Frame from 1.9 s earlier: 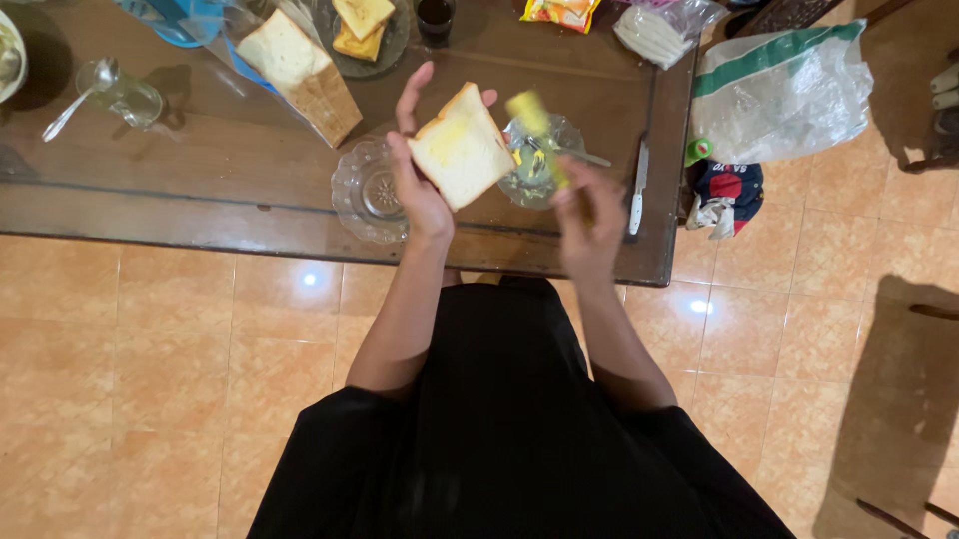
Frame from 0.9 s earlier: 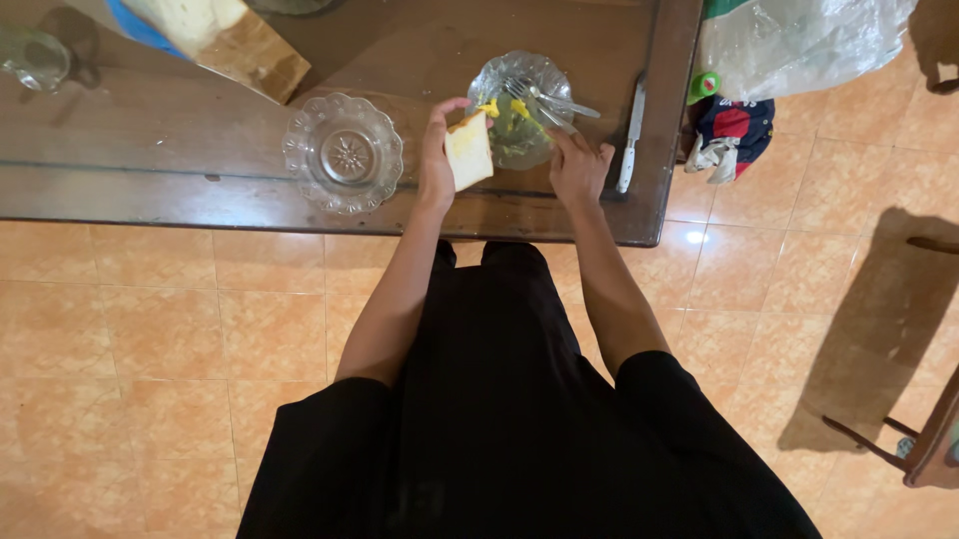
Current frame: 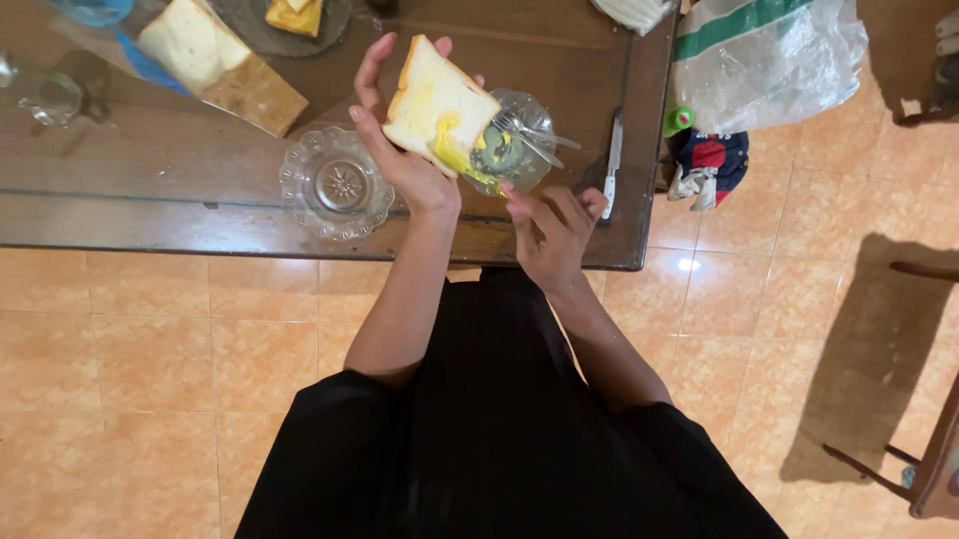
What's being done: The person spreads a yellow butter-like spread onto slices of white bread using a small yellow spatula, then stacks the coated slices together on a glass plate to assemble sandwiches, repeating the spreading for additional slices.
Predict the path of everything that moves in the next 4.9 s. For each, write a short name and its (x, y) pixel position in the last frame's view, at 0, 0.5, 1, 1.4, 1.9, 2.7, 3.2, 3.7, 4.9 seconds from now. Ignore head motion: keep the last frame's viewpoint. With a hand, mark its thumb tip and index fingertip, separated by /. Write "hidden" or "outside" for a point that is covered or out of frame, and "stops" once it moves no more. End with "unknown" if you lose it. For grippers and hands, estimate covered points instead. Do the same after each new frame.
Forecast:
buttered slice of white bread: (437, 106) (409, 106) (372, 74) (352, 67) (359, 77) (365, 96) (369, 99) (379, 91) (425, 123)
small yellow spatula: (472, 171) (495, 132) (430, 120) (417, 122) (449, 86) (408, 122) (408, 120) (437, 67) (552, 112)
left hand: (351, 108)/(386, 50) (313, 103)/(350, 29) (266, 72)/outside (239, 61)/outside (249, 59)/outside (258, 70)/outside (260, 73)/outside (274, 59)/(340, 40) (359, 93)/(399, 88)
right hand: (510, 200)/(503, 187) (522, 164)/(519, 145) (467, 161)/(459, 137) (456, 173)/(448, 147) (487, 134)/(480, 105) (448, 151)/(442, 131) (448, 152)/(440, 131) (473, 125)/(473, 102) (569, 143)/(575, 138)

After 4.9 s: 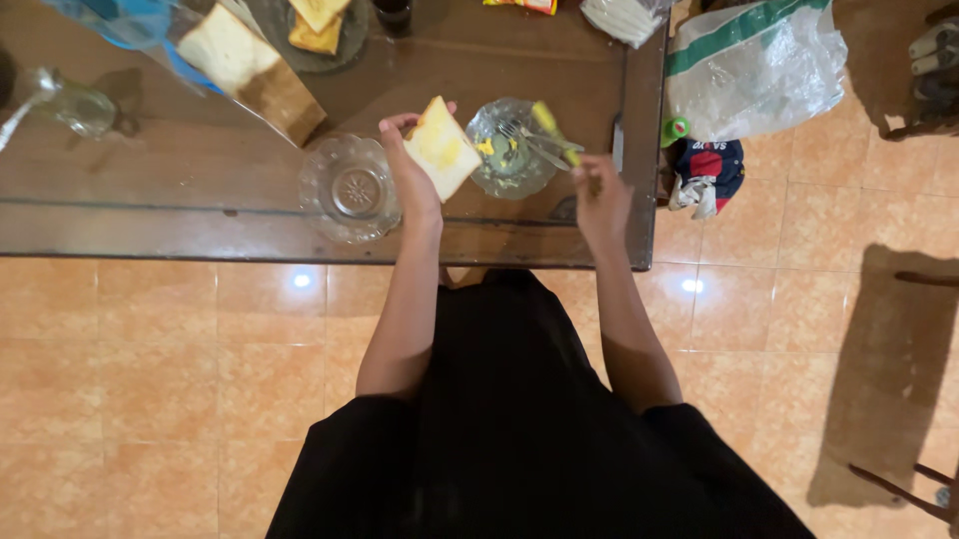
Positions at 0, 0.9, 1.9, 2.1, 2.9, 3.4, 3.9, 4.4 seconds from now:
buttered slice of white bread: (442, 150) (489, 192) (501, 177) (506, 153) (484, 128) (449, 125) (432, 134) (447, 125)
small yellow spatula: (559, 138) (540, 144) (539, 165) (562, 124) (523, 145) (513, 145) (532, 120) (530, 123)
left hand: (382, 123)/(418, 119) (451, 173)/(471, 175) (454, 170)/(477, 158) (447, 165)/(476, 136) (407, 169)/(441, 104) (367, 171)/(400, 103) (352, 177)/(383, 110) (365, 162)/(402, 102)
right hand: (576, 166)/(581, 161) (560, 158)/(561, 154) (559, 172)/(556, 175) (592, 151)/(587, 149) (567, 149)/(567, 140) (562, 158)/(557, 146) (569, 137)/(575, 127) (566, 134)/(571, 125)

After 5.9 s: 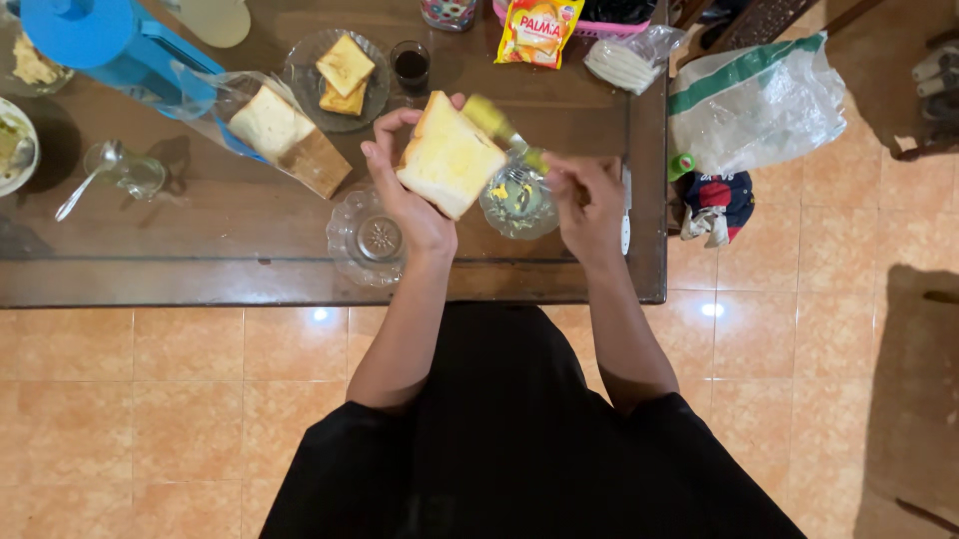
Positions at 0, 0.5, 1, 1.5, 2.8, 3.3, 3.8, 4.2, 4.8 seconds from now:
buttered slice of white bread: (450, 156) (443, 142) (447, 124) (451, 121) (435, 135) (443, 167) (452, 222) (416, 256) (370, 262)
small yellow spatula: (512, 141) (512, 134) (472, 155) (496, 125) (514, 129) (529, 142) (533, 204) (518, 220) (541, 197)
left hand: (360, 138)/(416, 119) (358, 120)/(410, 104) (364, 106)/(416, 84) (369, 99)/(420, 78) (344, 122)/(394, 96) (365, 162)/(409, 137) (410, 209)/(420, 205) (387, 263)/(383, 251) (385, 284)/(388, 224)
right hand: (549, 174)/(549, 162) (538, 180)/(543, 169) (503, 185)/(502, 173) (536, 153)/(533, 136) (545, 160)/(541, 144) (561, 173)/(557, 161) (552, 215)/(552, 208) (541, 224)/(538, 219) (558, 203)/(552, 196)

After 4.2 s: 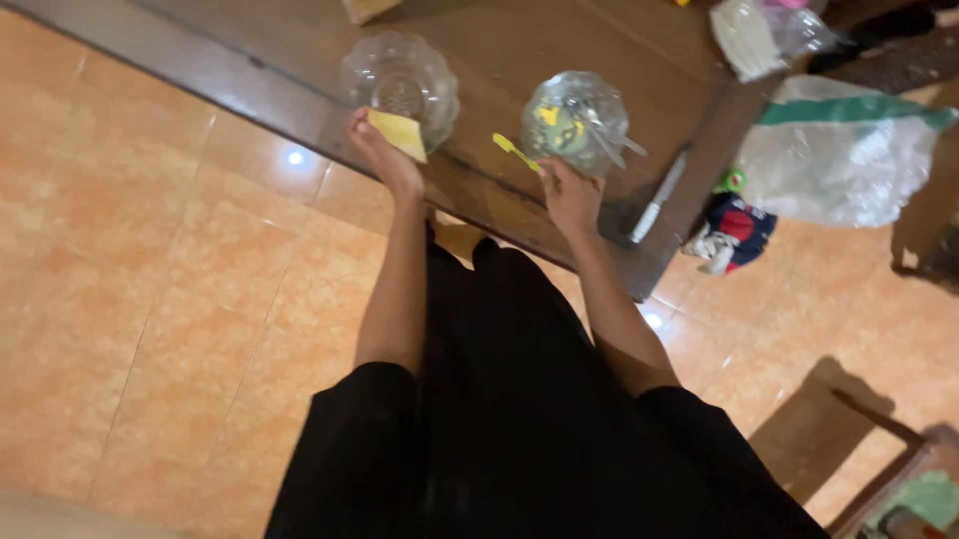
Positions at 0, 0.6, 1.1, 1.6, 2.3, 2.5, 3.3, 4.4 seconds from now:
buttered slice of white bread: (397, 135) (334, 117) (334, 117) (334, 117) (334, 117) (334, 117) (283, 73) (263, 52)
small yellow spatula: (520, 154) (556, 143) (563, 138) (553, 143) (441, 145) (403, 138) (341, 109) (340, 86)
left hand: (360, 126)/(365, 109) (333, 153)/(366, 86) (486, 136)/(477, 116) (528, 170)/(519, 153) (401, 180)/(384, 162) (330, 173)/(307, 154) (307, 116)/(296, 120) (287, 96)/(276, 103)
right hand: (541, 173)/(540, 166) (568, 161)/(567, 150) (577, 168)/(578, 154) (572, 173)/(571, 164) (472, 174)/(463, 164) (431, 167)/(426, 158) (365, 135)/(359, 121) (365, 115)/(357, 103)

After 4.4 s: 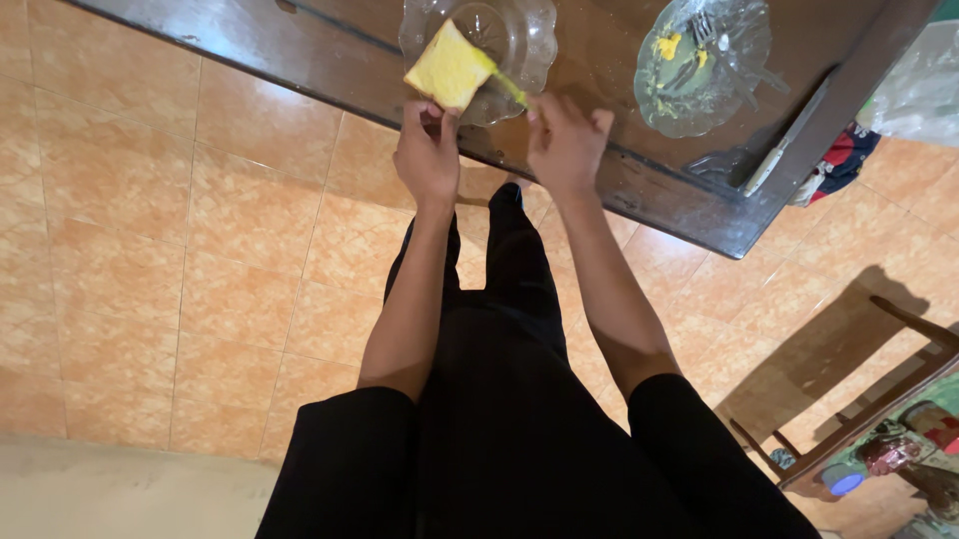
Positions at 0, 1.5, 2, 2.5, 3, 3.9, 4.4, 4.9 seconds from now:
buttered slice of white bread: (450, 69) (478, 89) (514, 118) (521, 87) (505, 63) (495, 58) (497, 53) (502, 39)
small yellow spatula: (508, 84) (518, 135) (561, 134) (564, 92) (545, 94) (527, 94) (512, 116) (548, 75)
left hand: (452, 107)/(436, 114) (469, 127)/(449, 130) (497, 106)/(479, 91) (505, 120)/(529, 65) (460, 107)/(498, 40) (469, 104)/outside (469, 98)/outside (466, 96)/outside
right hand: (537, 118)/(529, 105) (548, 170)/(545, 158) (577, 170)/(582, 161) (570, 136)/(576, 131) (555, 124)/(563, 116) (553, 119)/(546, 111) (537, 138)/(537, 132) (568, 108)/(568, 97)

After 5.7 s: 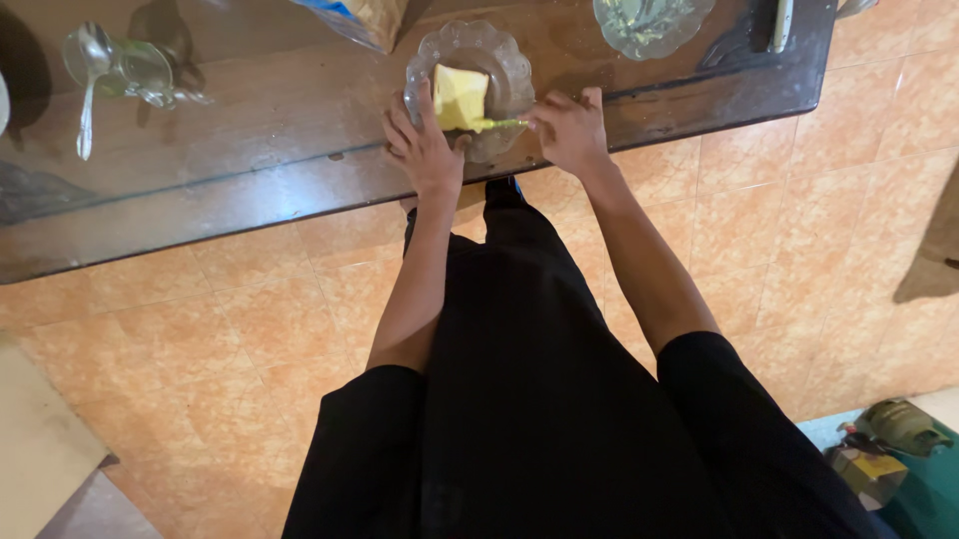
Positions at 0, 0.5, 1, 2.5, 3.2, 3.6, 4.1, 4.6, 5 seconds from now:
small yellow spatula: (502, 123) (516, 126) (673, 42) (664, 64) (642, 68) (574, 97) (492, 133) (493, 118) (487, 138)
left hand: (467, 140)/(421, 81) (493, 125)/(445, 71) (627, 128)/(631, 87) (595, 139)/(603, 96) (589, 139)/(597, 95) (512, 130)/(512, 90) (423, 152)/(405, 79) (424, 147)/(406, 85) (420, 143)/(403, 82)
right hand: (539, 121)/(526, 123) (546, 133)/(543, 127) (676, 88)/(681, 63) (673, 104)/(676, 85) (647, 95)/(647, 78) (595, 133)/(587, 119) (529, 143)/(512, 135) (528, 134)/(514, 122) (530, 146)/(510, 141)

